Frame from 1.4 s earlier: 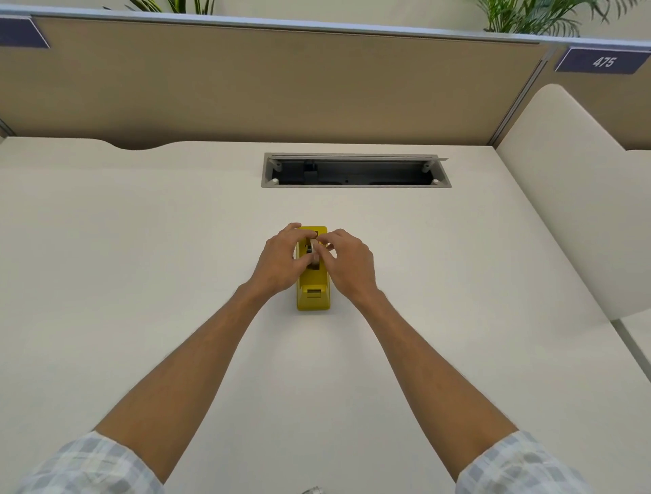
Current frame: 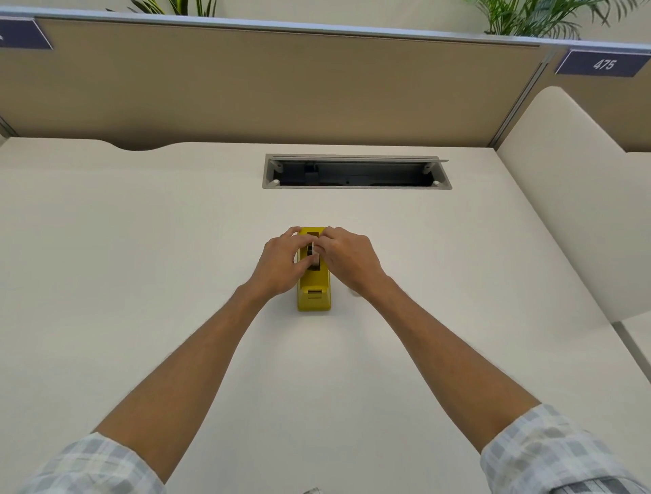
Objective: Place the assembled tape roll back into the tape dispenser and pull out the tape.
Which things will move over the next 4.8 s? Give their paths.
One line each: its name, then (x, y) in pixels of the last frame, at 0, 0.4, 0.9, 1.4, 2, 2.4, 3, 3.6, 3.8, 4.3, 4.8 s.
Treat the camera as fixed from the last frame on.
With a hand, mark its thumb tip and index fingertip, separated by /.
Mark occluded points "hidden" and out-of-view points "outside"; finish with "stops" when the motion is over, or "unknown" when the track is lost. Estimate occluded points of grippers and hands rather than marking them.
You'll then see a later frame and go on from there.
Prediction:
left hand: (317, 255)/(318, 240) (315, 255)/(319, 240) (317, 254)/(320, 240) (316, 255)/(319, 240) (307, 265)/(309, 237) (302, 264)/(306, 236) (303, 264)/(306, 236) (303, 265)/(306, 236) (303, 264)/(306, 235) (304, 265)/(306, 239) (311, 297)/(310, 285)
right hand: (321, 251)/(322, 249) (317, 243)/(321, 238) (316, 246)/(317, 244) (316, 241)/(319, 238) (320, 247)/(319, 250) (319, 261)/(322, 263) (318, 270)/(321, 273) (321, 290)/(321, 293) (324, 299)/(321, 296) stops

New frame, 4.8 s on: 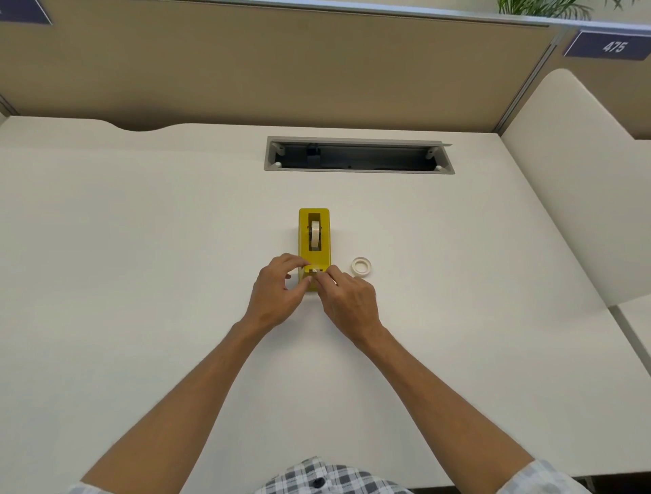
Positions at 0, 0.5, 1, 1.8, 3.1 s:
small white tape ring: (361, 267) (361, 267) (361, 267) (361, 267) (385, 258)
right hand: (321, 277)/(322, 278) (321, 279)/(328, 274) (318, 276)/(325, 264) (350, 274)/(368, 252) (319, 280)/(326, 266)

